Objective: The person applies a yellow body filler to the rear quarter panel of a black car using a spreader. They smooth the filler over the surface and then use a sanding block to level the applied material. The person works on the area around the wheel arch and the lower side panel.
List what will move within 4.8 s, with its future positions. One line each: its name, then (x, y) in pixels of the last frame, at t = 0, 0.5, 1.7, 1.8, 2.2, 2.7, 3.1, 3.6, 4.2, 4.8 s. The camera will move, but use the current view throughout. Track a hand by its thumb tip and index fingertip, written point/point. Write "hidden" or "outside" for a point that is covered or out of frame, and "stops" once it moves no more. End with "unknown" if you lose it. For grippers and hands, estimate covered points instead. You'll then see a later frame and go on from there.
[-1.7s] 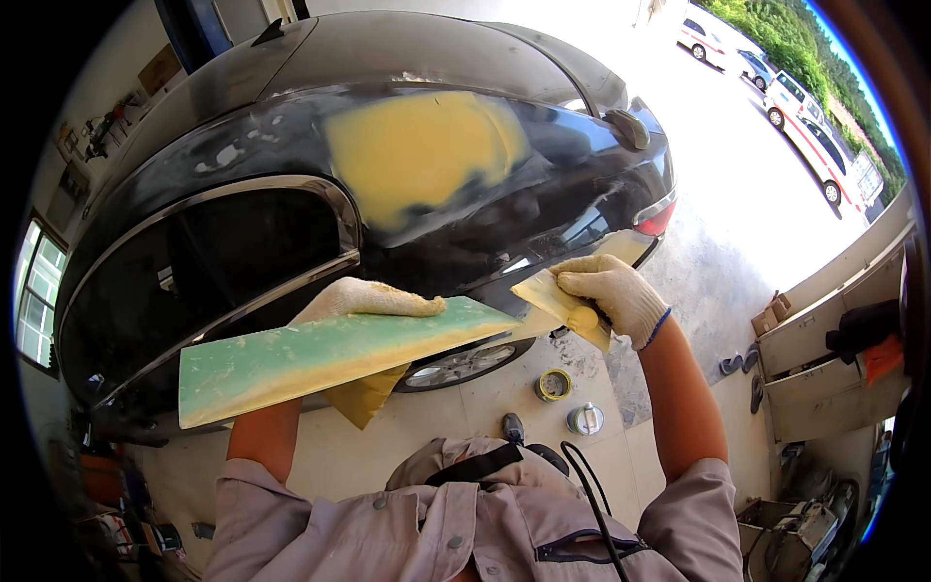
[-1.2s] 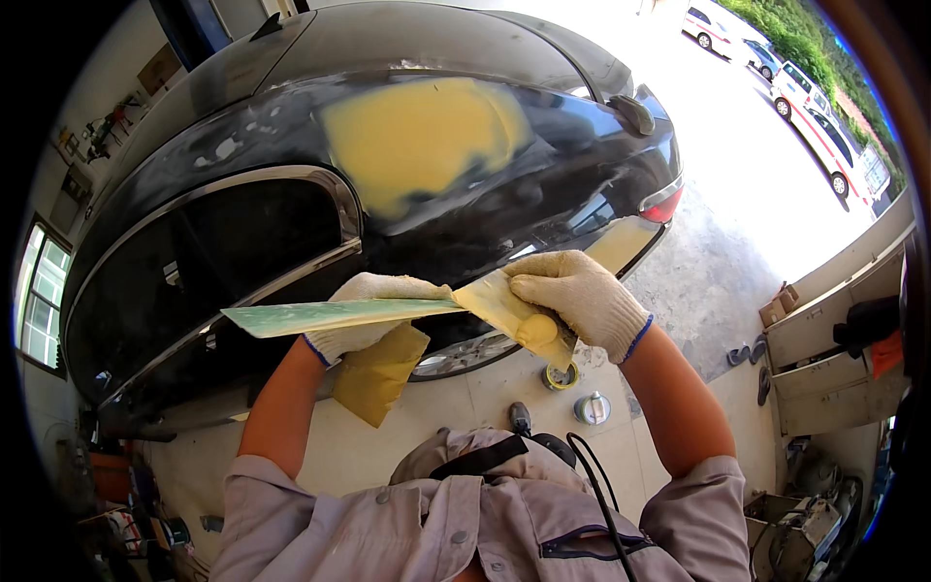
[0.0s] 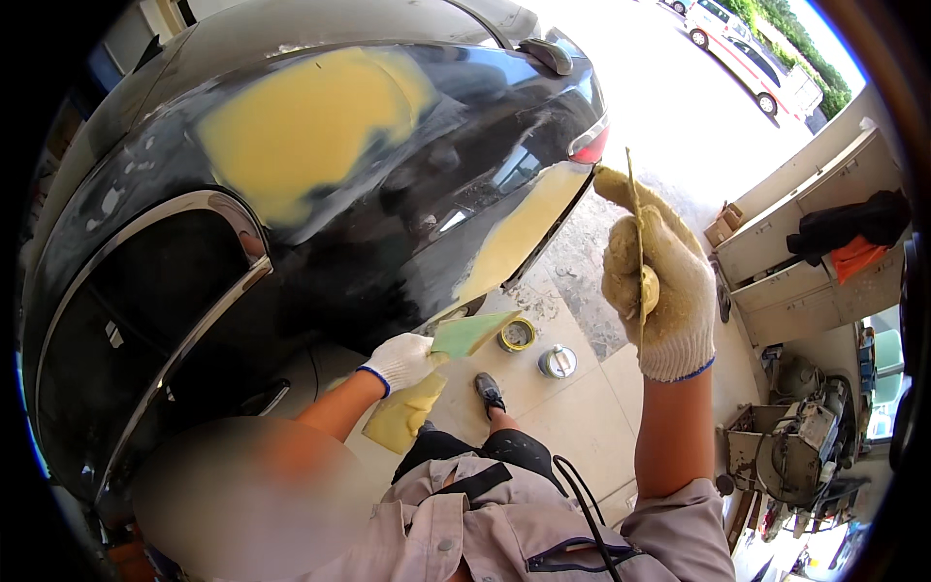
large green plastic spreader: (465, 335) (450, 376) (417, 342) (412, 344) (450, 343) stops
small metal putty spreader: (639, 262) (610, 350) (571, 331) (572, 332) (560, 324) (572, 328) (565, 338) (572, 303) (557, 321) (573, 268)
yellow filler-coated mixing blade: (403, 412) (435, 431) (431, 382) (424, 380) (477, 354) (530, 337) (548, 334) (540, 332) (526, 314) (504, 317)
left hand: (448, 359)/(435, 356) (449, 388)/(443, 389) (420, 359)/(409, 360) (411, 361)/(404, 366) (460, 353)/(462, 339) (508, 325)/(520, 318) (530, 313)/(546, 310) (534, 301)/(546, 306) (511, 313)/(509, 297) (497, 314)/(498, 302)
right hand: (653, 213)/(612, 191) (620, 336)/(604, 336) (573, 324)/(560, 318) (574, 326)/(562, 320) (571, 324)/(566, 318) (574, 338)/(571, 322) (564, 344)/(565, 336) (584, 308)/(578, 297) (559, 335)/(554, 325) (580, 273)/(578, 260)

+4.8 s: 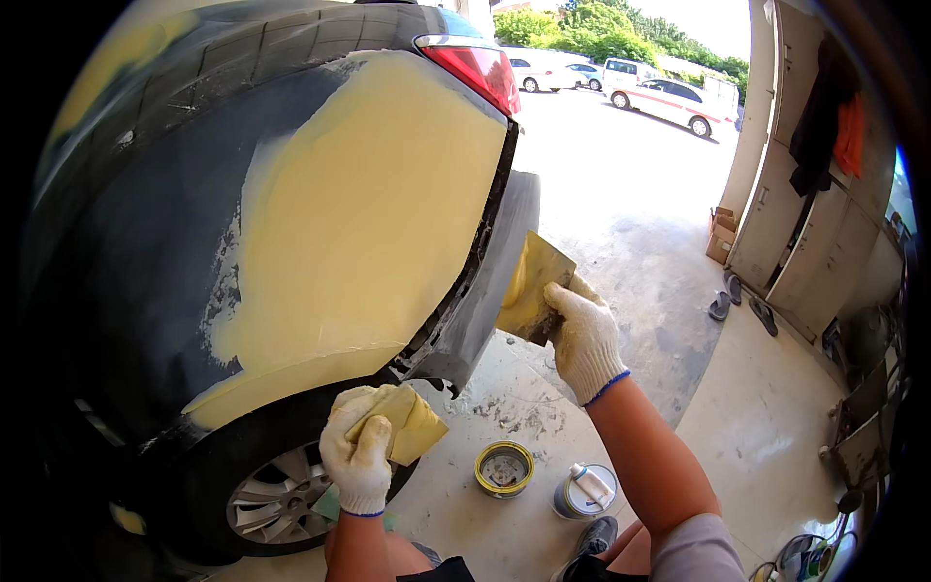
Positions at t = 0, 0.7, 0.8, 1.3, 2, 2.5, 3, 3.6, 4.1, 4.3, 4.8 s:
small metal putty spreader: (534, 287) (513, 159) (510, 157) (516, 176) (515, 205) (463, 200) (459, 265) (482, 429) (508, 427) (525, 367) (508, 333)
yellow filler-coated mixing blade: (403, 423) (436, 455) (439, 454) (450, 457) (457, 459) (461, 468) (457, 470) (417, 428) (414, 427) (434, 421) hidden
left hand: (380, 419)/(381, 393) (451, 458)/(453, 438) (451, 459)/(454, 439) (460, 461)/(463, 440) (465, 464)/(468, 445) (466, 476)/(467, 457) (462, 476)/(463, 455) (366, 409)/(378, 389) (398, 424)/(394, 397) (437, 425)/(437, 408) (438, 419)/(427, 412)
right hand: (551, 289)/(539, 271) (521, 148)/(512, 144) (513, 145)/(506, 141) (525, 166)/(519, 159) (525, 198)/(522, 187) (470, 187)/(458, 181) (464, 230)/(455, 227) (509, 460)/(478, 432) (520, 445)/(513, 418) (543, 372)/(534, 347) (524, 333)/(517, 312)

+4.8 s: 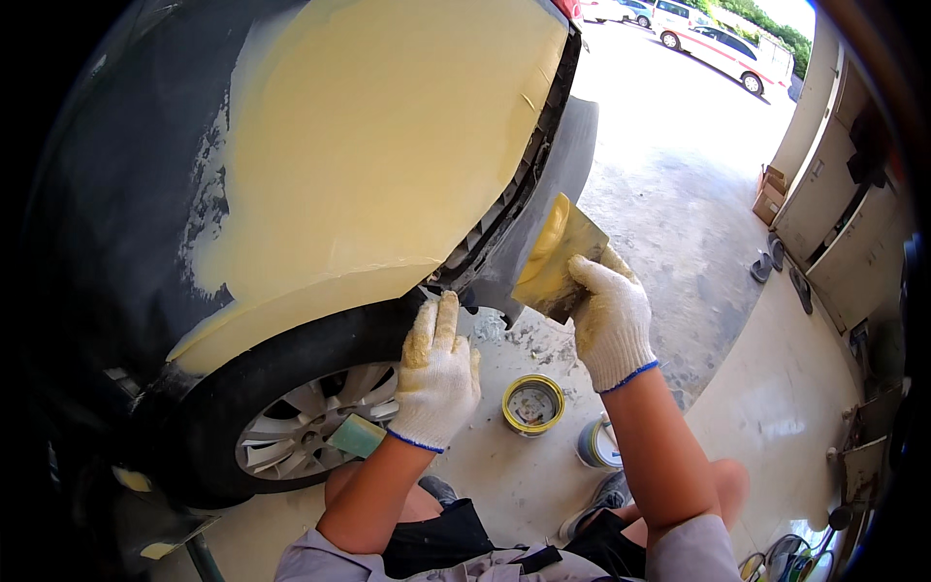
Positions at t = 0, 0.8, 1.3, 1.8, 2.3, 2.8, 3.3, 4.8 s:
small metal putty spreader: (559, 258) (523, 167) (518, 203) (499, 213) (452, 210) (566, 117) (532, 57) (476, 370)
left hand: (468, 352)/(457, 343) (460, 342)/(445, 320) (460, 342)/(443, 312) (460, 342)/(441, 306) (459, 341)/(443, 308) (455, 346)/(438, 301) (454, 355)/(440, 338) (449, 338)/(449, 331)
right hand: (578, 260)/(570, 234) (529, 152)/(518, 143) (529, 189)/(520, 181) (510, 201)/(509, 191) (466, 198)/(465, 199) (570, 129)/(567, 98) (550, 79)/(540, 50) (494, 391)/(476, 373)

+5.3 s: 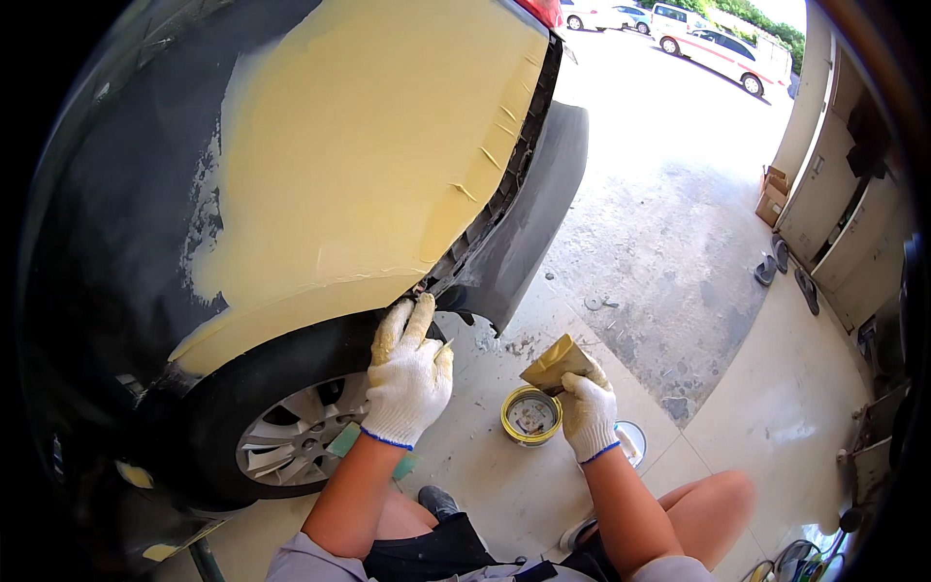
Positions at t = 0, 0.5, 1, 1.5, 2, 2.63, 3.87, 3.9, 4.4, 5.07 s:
small metal putty spreader: (556, 365) (543, 48) (530, 44) (528, 38) (510, 96) (527, 50) (451, 210) (446, 215) (373, 297) (603, 311)
left hand: (448, 352)/(436, 345) (451, 353)/(433, 339) (453, 357)/(437, 340) (447, 357)/(431, 336) (450, 356)/(433, 333) (450, 356)/(433, 337) (453, 353)/(433, 309) (454, 352)/(434, 305) (455, 345)/(443, 322) (448, 350)/(434, 341)
right hand: (567, 380)/(566, 350) (559, 71)/(550, 42) (552, 63)/(535, 39) (550, 60)/(535, 33) (522, 122)/(514, 87) (543, 69)/(531, 40) (461, 246)/(451, 201) (458, 253)/(447, 207) (393, 337)/(365, 286) (612, 331)/(622, 295)

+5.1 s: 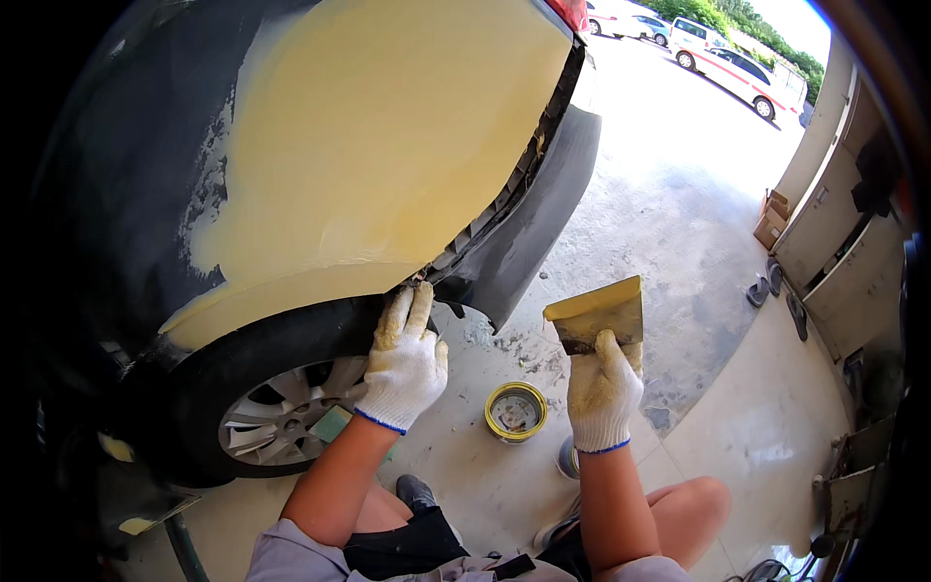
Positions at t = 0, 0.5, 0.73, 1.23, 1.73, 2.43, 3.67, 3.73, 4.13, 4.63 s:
small metal putty spreader: (599, 316) (639, 313) (658, 326) (598, 429) (562, 378) (593, 183) (463, 205) (445, 227) (388, 308) (651, 339)
yellow filler-coated mixing blade: hidden (461, 356) (475, 375) (533, 391) (511, 412) (445, 356) hidden hidden hidden (478, 382)
left hand: (441, 341)/(427, 330) (463, 363)/(453, 358) (476, 379)/(470, 370) (486, 335)/(532, 332) (457, 340)/(504, 338) (446, 357)/(442, 342) (448, 347)/(433, 330) (448, 346)/(434, 317) (442, 331)/(442, 300) (470, 381)/(464, 369)
right hand: (607, 336)/(619, 301) (650, 337)/(665, 299) (664, 352)/(680, 308) (589, 460)/(613, 439) (565, 388)/(559, 378) (598, 201)/(596, 170) (477, 242)/(467, 195) (463, 266)/(447, 219) (427, 339)/(397, 296) (639, 369)/(653, 333)

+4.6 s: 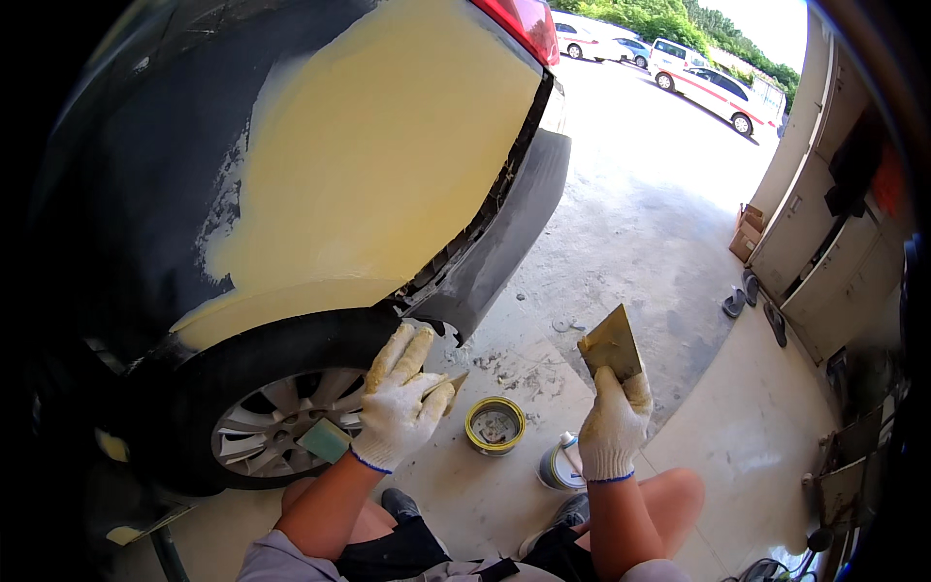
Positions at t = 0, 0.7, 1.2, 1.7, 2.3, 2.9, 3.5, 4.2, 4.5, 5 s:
small metal putty spreader: (612, 345) (518, 393) (520, 430) (583, 178) (562, 100) (546, 143) (532, 176) (509, 235) (509, 315) (533, 273)
yellow filler-coated mixing blade: (452, 388) (482, 422) (481, 419) (460, 434) (447, 436) (460, 445) (467, 447) (467, 443) (460, 425) (441, 421)
left hand: (445, 388)/(440, 377) (461, 361)/(504, 361) (447, 354)/(475, 358) (433, 366)/(463, 379) (427, 381)/(446, 385) (440, 388)/(457, 395) (454, 391)/(462, 395) (450, 383)/(465, 390) (433, 367)/(466, 371) (405, 356)/(435, 365)
right hand: (602, 372)/(614, 339) (529, 411)/(519, 394) (512, 429)/(498, 413) (599, 170)/(595, 167) (574, 93)/(569, 95) (554, 135)/(552, 128) (538, 173)/(538, 159) (522, 222)/(515, 220) (529, 299)/(513, 294) (548, 261)/(540, 261)

